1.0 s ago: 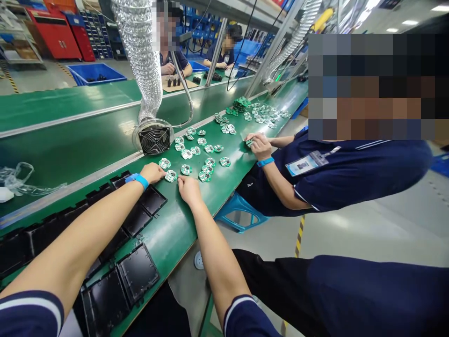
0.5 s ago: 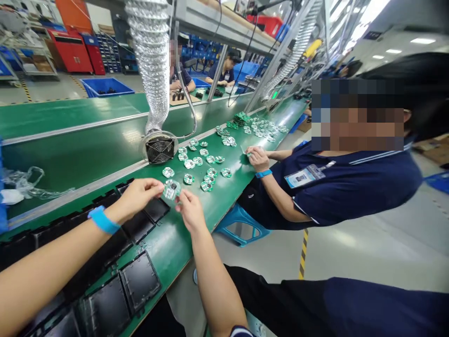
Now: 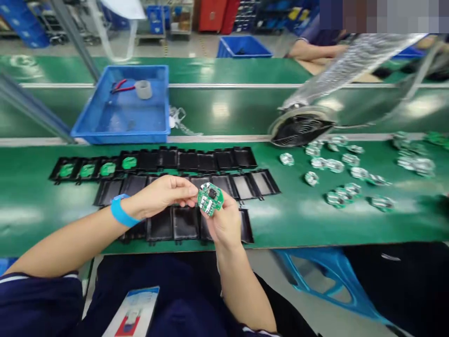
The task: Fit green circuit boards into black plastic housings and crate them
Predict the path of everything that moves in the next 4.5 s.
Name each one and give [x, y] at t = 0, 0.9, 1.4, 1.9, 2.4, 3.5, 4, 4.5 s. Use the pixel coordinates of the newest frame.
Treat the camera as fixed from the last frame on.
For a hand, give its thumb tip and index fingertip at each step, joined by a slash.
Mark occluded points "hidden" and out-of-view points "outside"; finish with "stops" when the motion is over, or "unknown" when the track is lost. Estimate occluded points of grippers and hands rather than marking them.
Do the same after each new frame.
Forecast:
round green circuit board: [210, 198] [123, 219] [126, 217] [132, 216] [132, 216] [132, 217] [136, 217] hidden
left hand: [197, 188]/[193, 196] [115, 240]/[118, 234] [116, 242]/[119, 234] [125, 237]/[131, 225] stops
right hand: [202, 195]/[202, 197] [132, 218]/[131, 213] [136, 218]/[133, 211] [131, 237]/[139, 219] [131, 237]/[139, 220] [128, 237]/[138, 222] [140, 239]/[149, 221] [375, 218]/[361, 215]

